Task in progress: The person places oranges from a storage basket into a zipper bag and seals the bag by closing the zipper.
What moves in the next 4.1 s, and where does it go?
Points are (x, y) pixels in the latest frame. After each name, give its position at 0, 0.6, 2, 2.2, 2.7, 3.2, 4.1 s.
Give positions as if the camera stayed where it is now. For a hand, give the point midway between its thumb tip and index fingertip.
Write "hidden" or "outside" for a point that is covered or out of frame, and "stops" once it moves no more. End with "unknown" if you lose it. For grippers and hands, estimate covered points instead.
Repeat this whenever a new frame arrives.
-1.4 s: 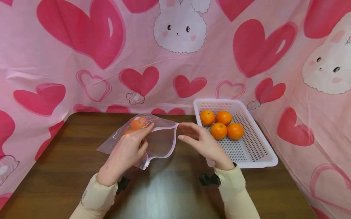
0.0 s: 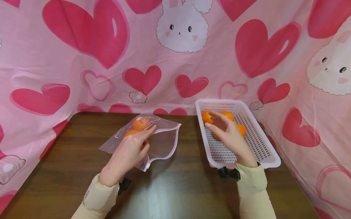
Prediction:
right hand: (209, 119) (220, 115) (229, 105) (226, 109) (222, 119) (218, 128) (218, 130)

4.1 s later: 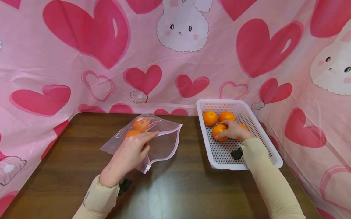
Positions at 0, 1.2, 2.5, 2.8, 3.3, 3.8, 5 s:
orange: (220, 133) (221, 124) (219, 116) (217, 116) (210, 119) (202, 127) (176, 147)
right hand: (218, 131) (219, 121) (219, 111) (217, 112) (210, 115) (202, 124) (175, 144)

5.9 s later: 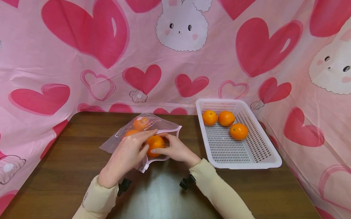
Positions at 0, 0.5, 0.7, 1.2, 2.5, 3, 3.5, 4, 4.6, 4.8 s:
right hand: (153, 144) (146, 144) (145, 145) (144, 145) (167, 147) (189, 137) (215, 120) (234, 106) (243, 101) (241, 105)

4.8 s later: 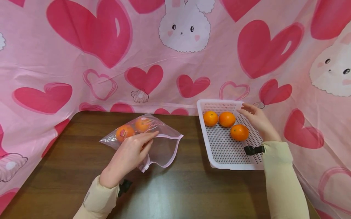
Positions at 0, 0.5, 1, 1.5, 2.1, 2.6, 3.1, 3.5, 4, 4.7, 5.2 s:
orange: (239, 133) (239, 133) (238, 132) (235, 133) (236, 127) (234, 121) (230, 118) (227, 118) (224, 119) (213, 120) (202, 128)
right hand: (242, 106) (237, 118) (234, 129) (233, 131) (235, 124) (233, 118) (230, 114) (227, 114) (223, 115) (215, 118) (204, 125)

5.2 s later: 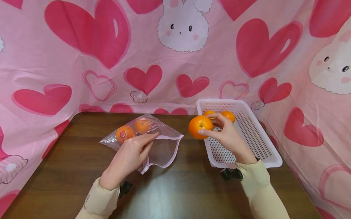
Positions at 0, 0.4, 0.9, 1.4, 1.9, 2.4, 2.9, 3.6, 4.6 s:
orange: (201, 127) (193, 133) (181, 148) (170, 157) (160, 149) (156, 145) (152, 135) (149, 132) (149, 132)
right hand: (204, 124) (195, 131) (182, 145) (170, 153) (159, 147) (154, 143) (150, 139) (150, 140) (167, 149)

